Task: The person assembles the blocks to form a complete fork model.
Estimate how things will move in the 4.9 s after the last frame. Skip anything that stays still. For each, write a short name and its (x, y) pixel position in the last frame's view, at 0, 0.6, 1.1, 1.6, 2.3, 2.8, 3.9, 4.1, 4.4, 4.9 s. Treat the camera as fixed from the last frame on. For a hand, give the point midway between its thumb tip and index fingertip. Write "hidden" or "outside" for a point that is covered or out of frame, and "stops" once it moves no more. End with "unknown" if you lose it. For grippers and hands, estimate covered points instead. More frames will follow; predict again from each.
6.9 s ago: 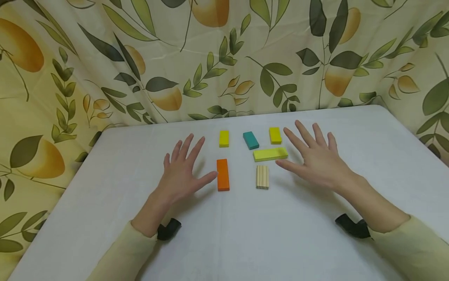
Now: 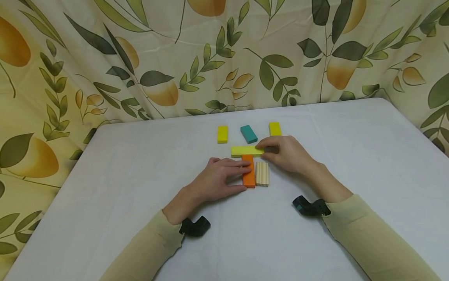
natural wood block: (262, 173) (262, 173) (262, 173) (262, 173) (262, 174) (263, 173) (265, 170) (263, 171) (260, 178) (252, 195)
left hand: (257, 179) (257, 179) (257, 179) (254, 169) (259, 159) stops
right hand: (268, 152) (268, 152) (267, 152) (269, 149) (271, 174) (270, 178) (273, 174) (271, 176) (267, 183) (261, 197)

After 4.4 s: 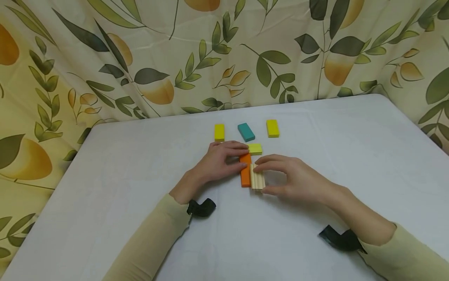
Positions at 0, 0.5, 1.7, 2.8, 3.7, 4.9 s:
natural wood block: (257, 177) (250, 194) (250, 203) (250, 199) (250, 199) (250, 203)
left hand: (256, 158) (255, 158) (255, 158) (256, 159) (256, 159) (260, 175)
right hand: (265, 182) (259, 196) (259, 206) (259, 203) (260, 204) (273, 160)

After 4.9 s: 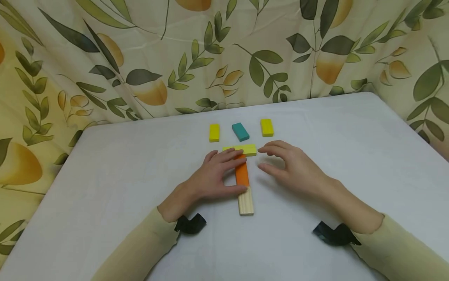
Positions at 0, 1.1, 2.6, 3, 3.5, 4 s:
short yellow block: (267, 127) (266, 128) (262, 135) (258, 137) hidden hidden
right hand: (267, 159) (271, 128) (270, 136) (266, 138) unknown

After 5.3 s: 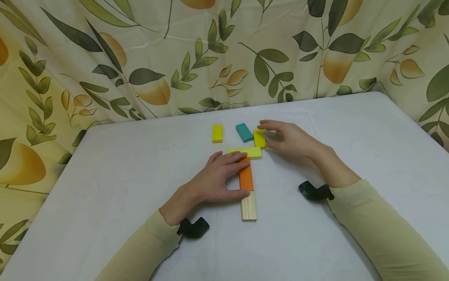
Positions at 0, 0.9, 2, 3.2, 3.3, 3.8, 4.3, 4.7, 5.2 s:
right hand: (270, 136) (252, 130) (248, 134) (248, 138) (248, 138) (248, 138) (249, 139) (250, 138) (258, 142)

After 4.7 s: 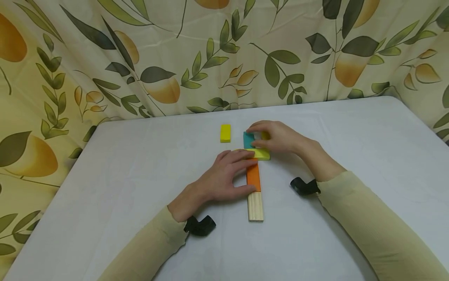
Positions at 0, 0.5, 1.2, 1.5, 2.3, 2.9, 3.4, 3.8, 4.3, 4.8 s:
short yellow block: (225, 133) (225, 133) (225, 133) (226, 133) (226, 133) (226, 133) (227, 135) (231, 138) stops
left hand: (264, 175) (249, 153) (235, 136) (233, 133) (234, 134) (233, 135) (234, 136) (238, 140) (240, 143) (240, 144)
right hand: (258, 139) (267, 143) (263, 151) (261, 154) (260, 159) (259, 160) unknown

